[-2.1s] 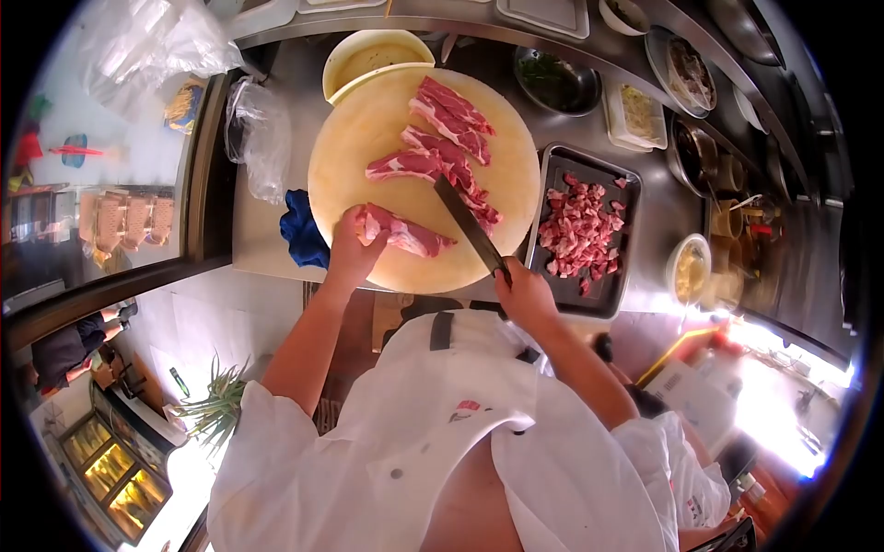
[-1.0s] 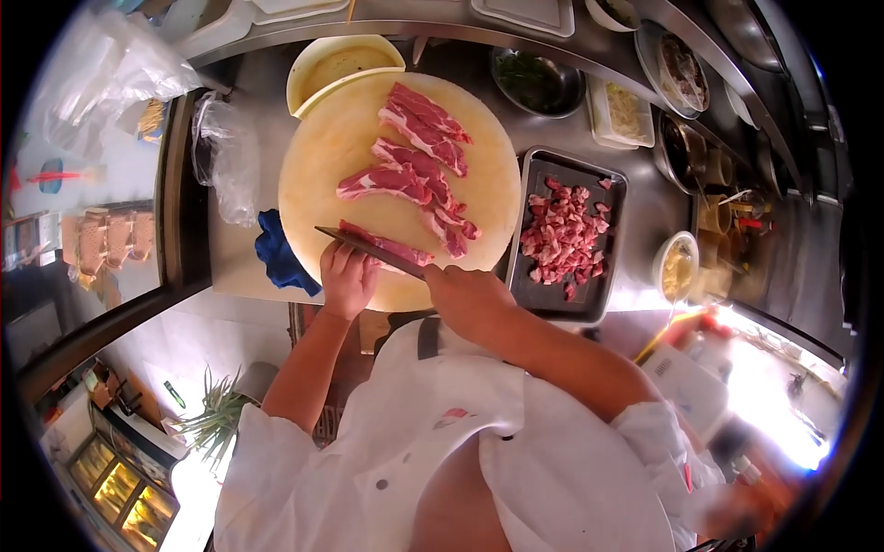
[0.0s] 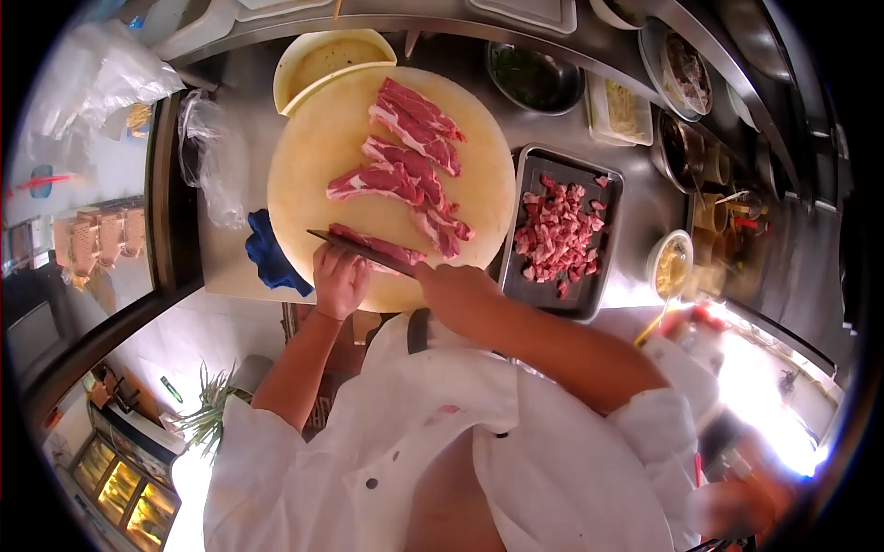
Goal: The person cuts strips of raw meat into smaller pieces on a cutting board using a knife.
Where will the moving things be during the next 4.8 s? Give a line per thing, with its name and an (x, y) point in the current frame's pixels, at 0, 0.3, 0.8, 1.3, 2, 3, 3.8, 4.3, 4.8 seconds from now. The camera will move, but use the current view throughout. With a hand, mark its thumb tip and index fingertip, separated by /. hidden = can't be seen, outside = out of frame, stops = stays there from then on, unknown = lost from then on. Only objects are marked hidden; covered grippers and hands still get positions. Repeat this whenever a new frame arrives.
steel cleaver: (365, 251) (364, 251) (369, 252) (359, 245) (418, 223) (384, 232) (355, 258) (361, 258) (363, 257)
right hand: (438, 297)/(430, 280) (435, 290)/(429, 278) (437, 282)/(431, 267) (424, 274)/(419, 264) (472, 268)/(479, 263) (440, 262)/(443, 253) (419, 294)/(426, 288) (430, 300)/(430, 288) (432, 296)/(430, 282)

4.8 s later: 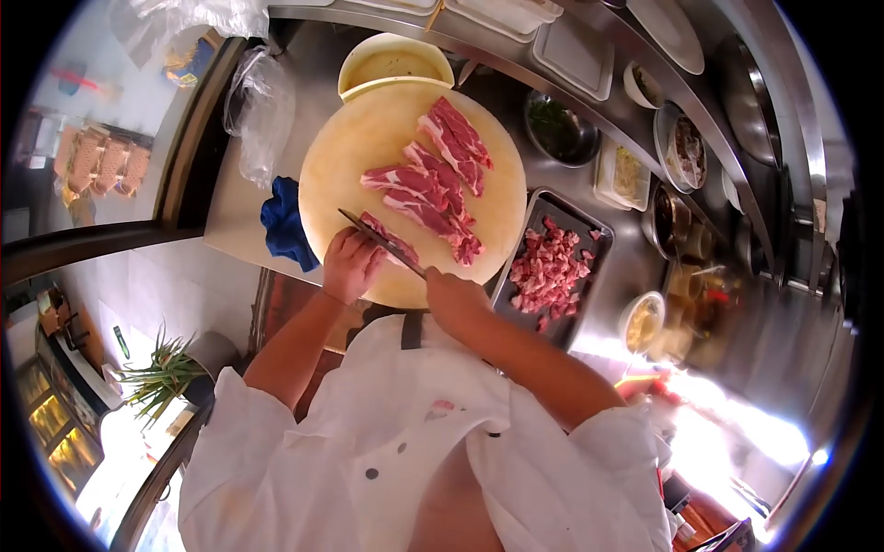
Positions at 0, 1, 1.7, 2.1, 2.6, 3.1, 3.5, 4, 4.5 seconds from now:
steel cleaver: (383, 243) (391, 243) (435, 253) (426, 246) (344, 207) (408, 232) (414, 210) (416, 233) (402, 250)
left hand: (379, 252)/(379, 241) (376, 252)/(378, 241) (358, 268)/(368, 254) (359, 252)/(366, 236) (367, 251)/(369, 238) (369, 264)/(369, 254) (361, 276)/(350, 260) (380, 253)/(379, 231) (362, 243)/(365, 232)
right hand: (437, 294)/(438, 281) (443, 291)/(445, 280) (477, 299)/(482, 295) (467, 295)/(472, 291) (393, 245)/(401, 241) (450, 274)/(456, 267) (445, 258)/(455, 254) (441, 288)/(450, 284) (439, 301)/(445, 300)

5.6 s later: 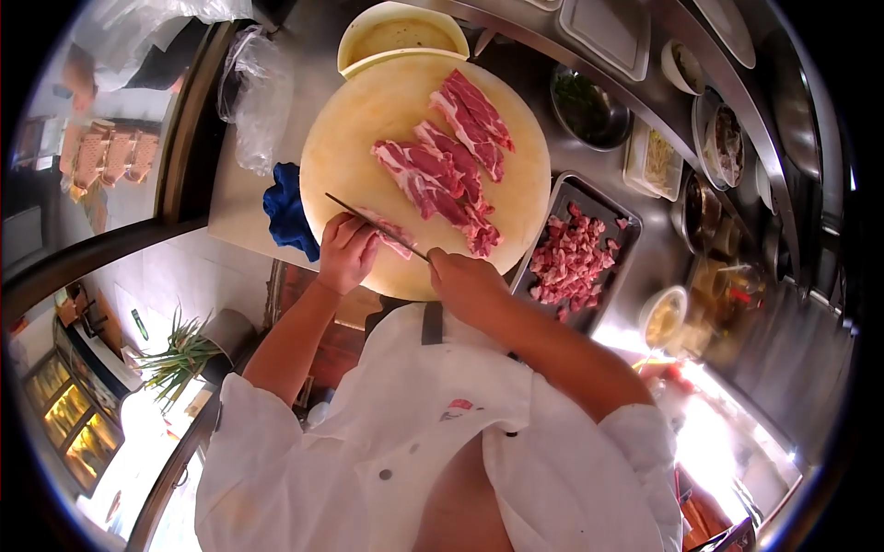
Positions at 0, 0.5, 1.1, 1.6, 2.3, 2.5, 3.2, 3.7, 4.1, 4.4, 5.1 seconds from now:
steel cleaver: (377, 226) (385, 229) (383, 225) (396, 236) (430, 269) (433, 262) (349, 225) (417, 215) (453, 173) (427, 213) (376, 195)
fatty slab of raw meat: (387, 235) (387, 237) (386, 243) (388, 245) (375, 245) (375, 255) (374, 259) (379, 251) (400, 231) (404, 228) (403, 222)
left hand: (374, 237)/(375, 226) (378, 239)/(376, 228) (375, 239)/(375, 227) (374, 240)/(375, 229) (362, 256)/(363, 247) (363, 258)/(369, 248) (357, 272)/(366, 265) (377, 254)/(362, 245) (392, 240)/(386, 232) (400, 246)/(411, 236) (401, 240)/(415, 231)
right hand: (436, 273)/(440, 267) (439, 280)/(444, 273) (431, 273)/(436, 265) (437, 279)/(444, 274) (474, 313)/(478, 307) (477, 312)/(483, 307) (402, 268)/(408, 260) (450, 264)/(459, 258) (481, 230)/(491, 224) (466, 269)/(476, 266) (427, 252)/(431, 243)

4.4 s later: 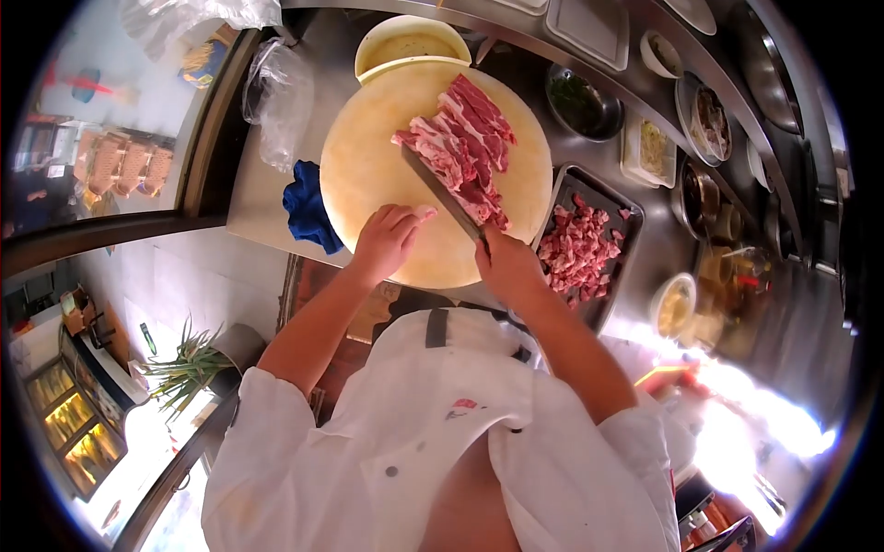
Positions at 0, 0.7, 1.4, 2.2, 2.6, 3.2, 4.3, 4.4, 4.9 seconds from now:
steel cleaver: (441, 193) (392, 182) (428, 226) (387, 203) (404, 224) (388, 221) (370, 202) (375, 218) (353, 222)
fatty slab of raw meat: (418, 214) (419, 210) (418, 213) (412, 217) (404, 225) (401, 231) (387, 242) (383, 242) (379, 236)
left hand: (415, 229)/(426, 217) (416, 226)/(429, 216) (413, 227)/(417, 218) (406, 229)/(417, 219) (395, 236)/(399, 226) (390, 243)/(394, 235) (381, 250)/(386, 240) stops
right hand: (479, 244)/(487, 242) (441, 235)/(444, 227) (481, 279)/(483, 272) (438, 255)/(437, 243) (462, 276)/(461, 263) (447, 267)/(451, 261) (419, 243)/(422, 235) (432, 261)/(436, 254) (404, 263)/(409, 256)

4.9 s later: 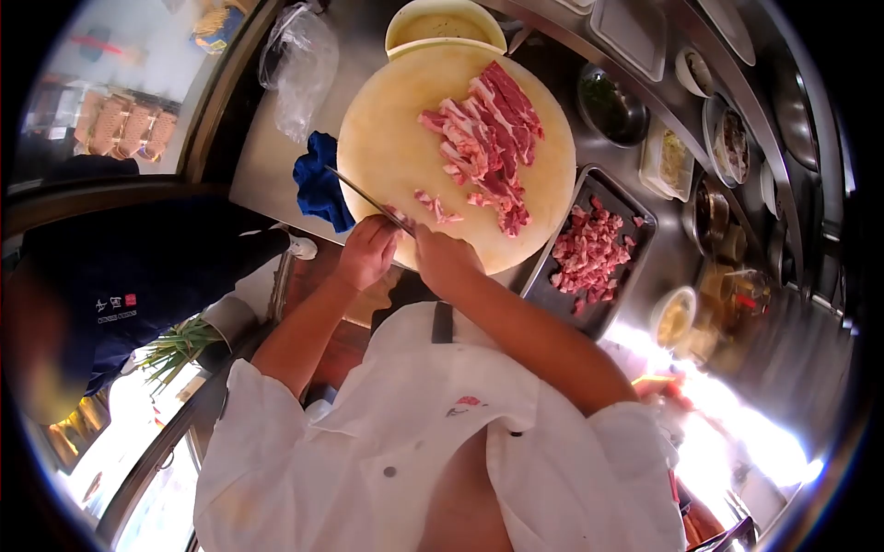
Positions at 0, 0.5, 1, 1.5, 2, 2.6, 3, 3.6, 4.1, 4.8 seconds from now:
steel cleaver: (370, 201) (429, 188) (487, 186) (507, 198) (589, 235) (604, 254) (654, 257) (631, 300) (592, 264) (488, 223)
fatty slab of raw meat: (395, 218) (423, 210) (432, 207) (432, 207) (484, 203) (519, 270) hidden hidden hidden hidden
narrow strip of raw meat: hidden hidden hidden hidden hidden hidden hidden (499, 198) (477, 240) (429, 207)
left hand: (395, 237)/(399, 227) (418, 230)/(408, 207) (405, 211)/(400, 201) (427, 232)/(418, 179) (488, 220)/(489, 205) (525, 253)/(523, 252) (590, 285)/(592, 279) (526, 220)/(499, 200) (473, 249)/(475, 251) (392, 243)/(385, 223)
right hand: (421, 249)/(427, 242) (482, 238)/(489, 229) (519, 249)/(527, 233) (531, 268)/(541, 249) (587, 299)/(600, 288) (610, 294)/(604, 298) (647, 290)/(640, 296) (624, 340)/(619, 350) (587, 315)/(583, 325) (513, 280)/(519, 281)

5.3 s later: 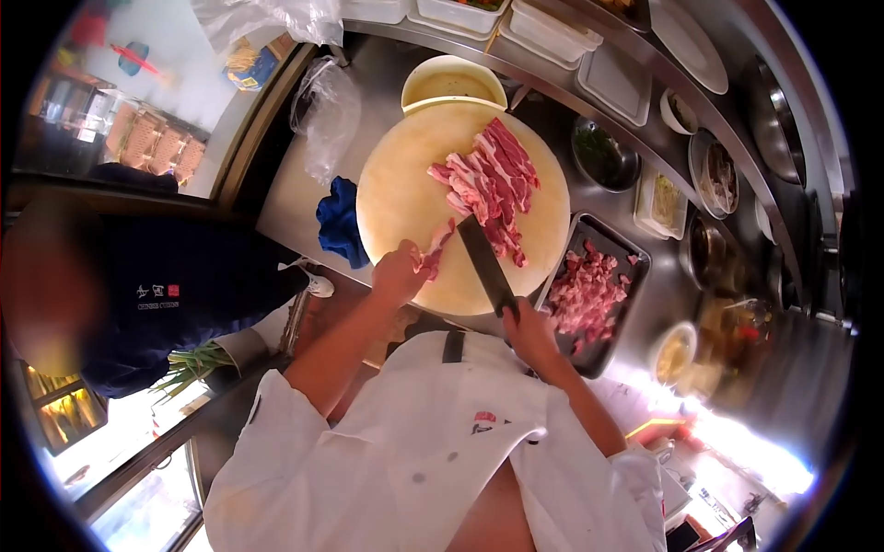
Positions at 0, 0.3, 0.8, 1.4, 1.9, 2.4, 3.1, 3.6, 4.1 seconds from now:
steel cleaver: (485, 264) (485, 263) (487, 263) (468, 268) (480, 273) (463, 279) (452, 273) (481, 273) (487, 253)
left hand: (427, 272)/(414, 252) (431, 270)/(423, 236) (450, 261)/(443, 253) (430, 272)/(431, 264) (431, 279)/(437, 271) (448, 278)/(452, 272) (438, 283)/(450, 272) (420, 274)/(427, 259) (437, 274)/(426, 265)
right hand: (506, 310)/(514, 309) (505, 312)/(512, 310) (503, 313)/(511, 312) (498, 319)/(507, 319) (511, 318)/(517, 319) (498, 325)/(501, 321) (495, 319)/(497, 313) (514, 319)/(517, 317) (506, 306)/(511, 300)

